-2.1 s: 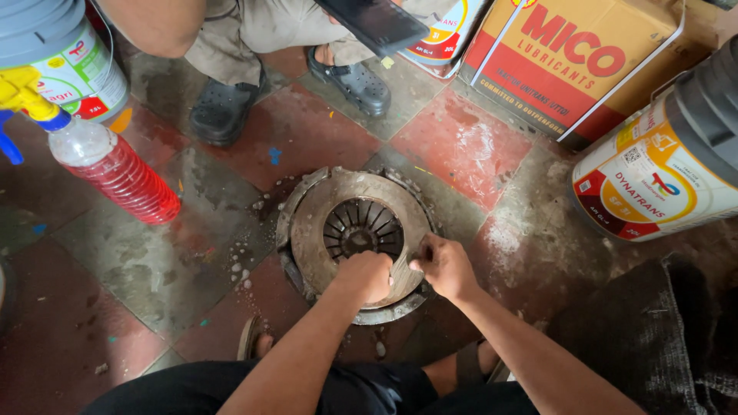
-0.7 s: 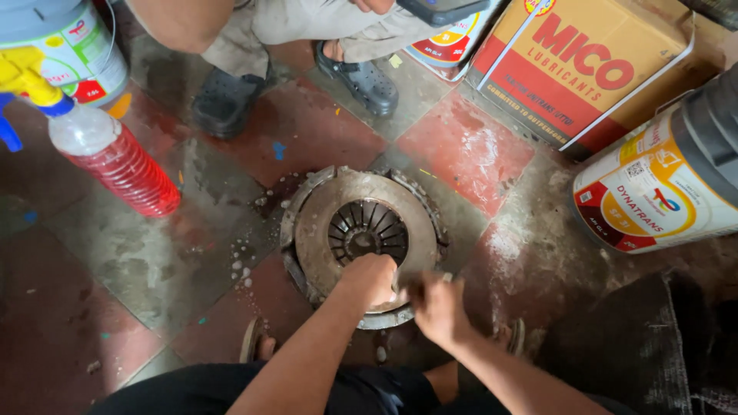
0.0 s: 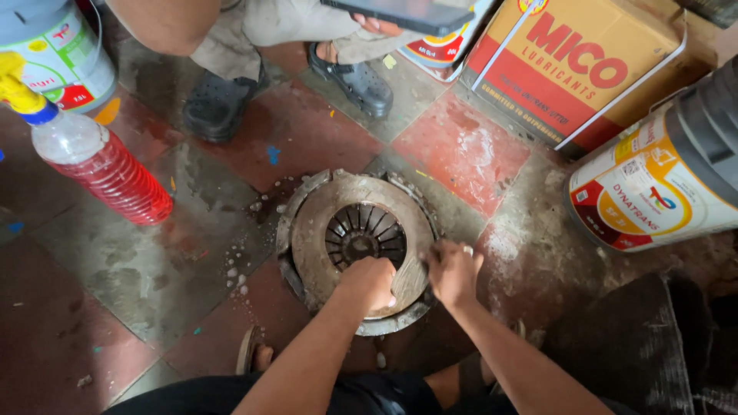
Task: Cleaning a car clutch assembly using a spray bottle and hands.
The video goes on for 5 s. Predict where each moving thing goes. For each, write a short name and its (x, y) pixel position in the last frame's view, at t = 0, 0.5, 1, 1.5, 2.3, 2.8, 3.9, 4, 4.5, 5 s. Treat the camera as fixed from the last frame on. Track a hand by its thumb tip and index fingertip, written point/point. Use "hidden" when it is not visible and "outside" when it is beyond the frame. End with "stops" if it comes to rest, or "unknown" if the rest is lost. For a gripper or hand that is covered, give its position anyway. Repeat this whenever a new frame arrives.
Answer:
small piece of sandpaper: (428, 257) (413, 297) (419, 267) (415, 265) (405, 281) (411, 263) (425, 268) (432, 252) (427, 269) (430, 267)
left hand: (390, 302)/(392, 277) (395, 304)/(394, 285) (388, 315)/(393, 277) (392, 312)/(392, 279) (391, 313)/(389, 278) (390, 312)/(391, 272) (391, 314)/(386, 286) (395, 318)/(386, 286) (383, 334)/(389, 274) (382, 334)/(389, 273)
right hand: (427, 253)/(429, 255) (423, 280)/(412, 275) (417, 264)/(410, 264) (422, 257)/(419, 260) (411, 270)/(412, 270) (411, 273)/(411, 266) (425, 265)/(423, 266) (432, 252)/(430, 254) (430, 264)/(426, 268) (430, 262)/(429, 262)

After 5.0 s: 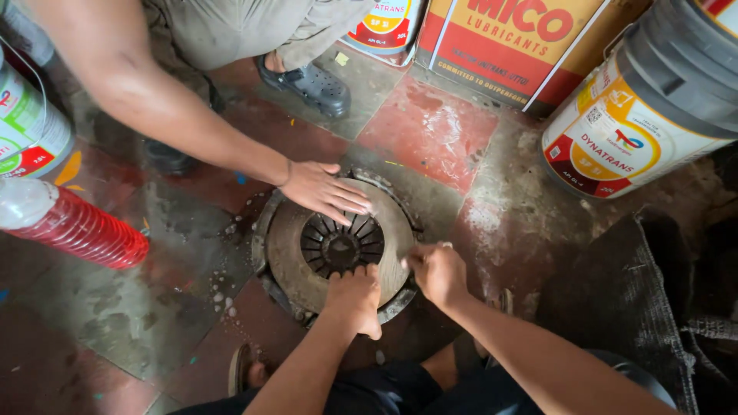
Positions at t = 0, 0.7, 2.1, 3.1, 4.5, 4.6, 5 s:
small piece of sandpaper: (408, 261) (397, 274) (398, 240) (404, 229) (417, 245) (418, 249) (409, 249)
left hand: (370, 337)/(368, 274) (371, 338)/(369, 276) (376, 345)/(372, 274) (389, 329)/(370, 268) stops
right hand: (408, 255)/(407, 255) (398, 264)/(401, 264) (403, 238)/(403, 242) (408, 230)/(404, 231) (410, 244)/(416, 247) (414, 241)/(417, 240) (419, 257)/(410, 241)

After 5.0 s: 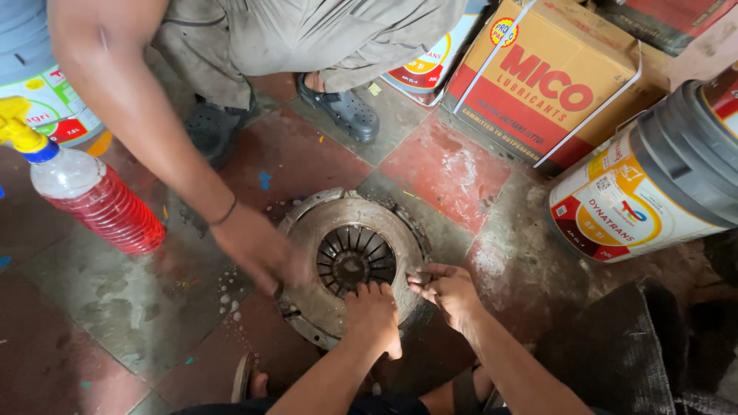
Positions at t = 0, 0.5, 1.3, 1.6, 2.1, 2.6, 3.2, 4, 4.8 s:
small piece of sandpaper: (416, 278) (421, 279) (422, 250) (421, 262) (422, 253) (415, 287) (408, 271) (402, 295) (420, 270)
left hand: (389, 359)/(377, 294) (388, 360)/(376, 293) (389, 362)/(379, 297) (383, 367)/(377, 297) (423, 328)/(380, 299) (405, 335)/(380, 295) stops
right hand: (426, 288)/(418, 270) (426, 282)/(422, 280) (426, 263)/(423, 253) (429, 267)/(425, 262) (427, 256)/(424, 247) (416, 282)/(419, 285) (407, 269)/(406, 270) (405, 289)/(399, 285) (419, 270)/(419, 268)

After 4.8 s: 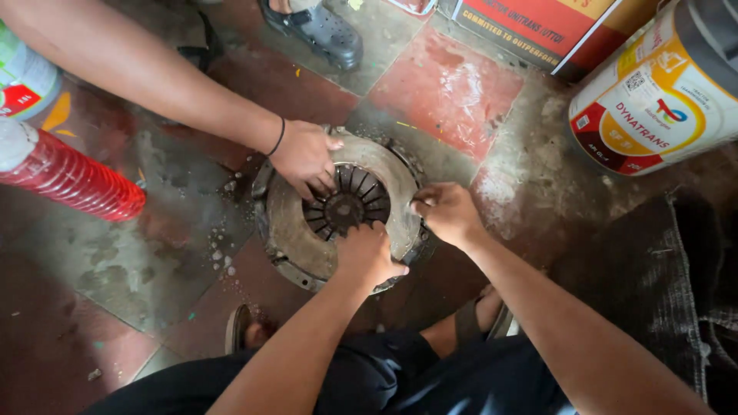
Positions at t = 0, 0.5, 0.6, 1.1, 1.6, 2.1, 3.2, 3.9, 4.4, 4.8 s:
small piece of sandpaper: (415, 206) (407, 209) (407, 210) (406, 206) (417, 209) (406, 216) (411, 210) (402, 218) (398, 233) (407, 204)
right hand: (414, 206)/(415, 204) (416, 206)/(410, 205) (418, 208)/(413, 204) (407, 208)/(412, 209) (419, 204)/(416, 200) (413, 226)/(400, 219) (413, 212)/(409, 207) (408, 213)/(408, 213) (409, 225)/(402, 226) (418, 201)/(410, 196)

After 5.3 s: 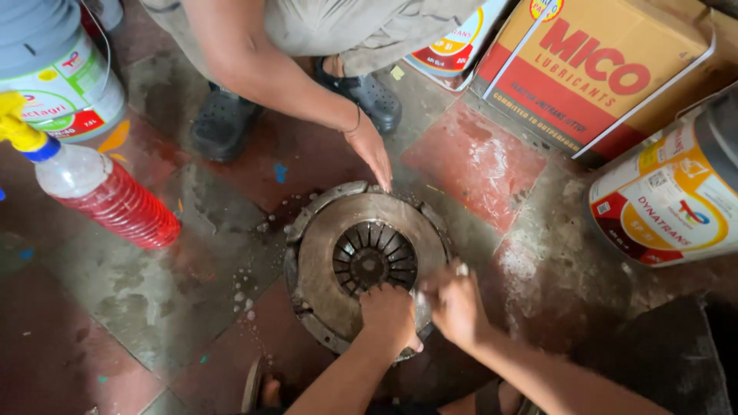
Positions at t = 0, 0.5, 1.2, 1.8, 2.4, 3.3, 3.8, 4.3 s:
small piece of sandpaper: (423, 295) (421, 293) (415, 287) (432, 256) (426, 306) (447, 268) (445, 268) (441, 298)
left hand: (415, 351)/(394, 300) (414, 351)/(394, 300) (413, 349)/(392, 299) (407, 350)/(396, 302) (405, 351)/(395, 308) (414, 322)/(402, 296) (411, 331)/(404, 290) (398, 345)/(402, 291)
right hand: (434, 283)/(431, 286) (431, 285)/(426, 281) (432, 285)/(426, 284) (443, 256)/(432, 248) (445, 285)/(452, 295) (448, 269)/(447, 268) (448, 272)/(445, 270) (445, 294)/(437, 291)

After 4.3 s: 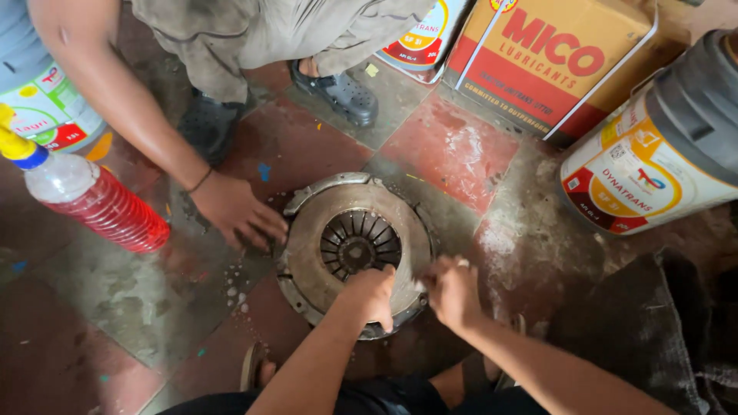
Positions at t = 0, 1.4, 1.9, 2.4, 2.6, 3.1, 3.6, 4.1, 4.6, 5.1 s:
small piece of sandpaper: (422, 282) (425, 238) (412, 275) (413, 256) (415, 246) (402, 283) (412, 251) (417, 245) (399, 284) (410, 258)
left hand: (384, 330)/(385, 279) (396, 328)/(389, 281) (397, 327)/(387, 284) (398, 334)/(386, 282) (400, 337)/(386, 286) (387, 311)/(382, 284) (383, 334)/(386, 286) (386, 346)/(381, 283) (375, 342)/(373, 282) (377, 347)/(375, 283)
right hand: (426, 279)/(418, 277) (424, 243)/(426, 239) (414, 275)/(415, 272) (414, 254)/(419, 253) (417, 250)/(420, 245) (404, 272)/(409, 268) (411, 250)/(415, 241) (417, 247)/(417, 247) (405, 276)/(407, 275) (410, 253)/(414, 255)

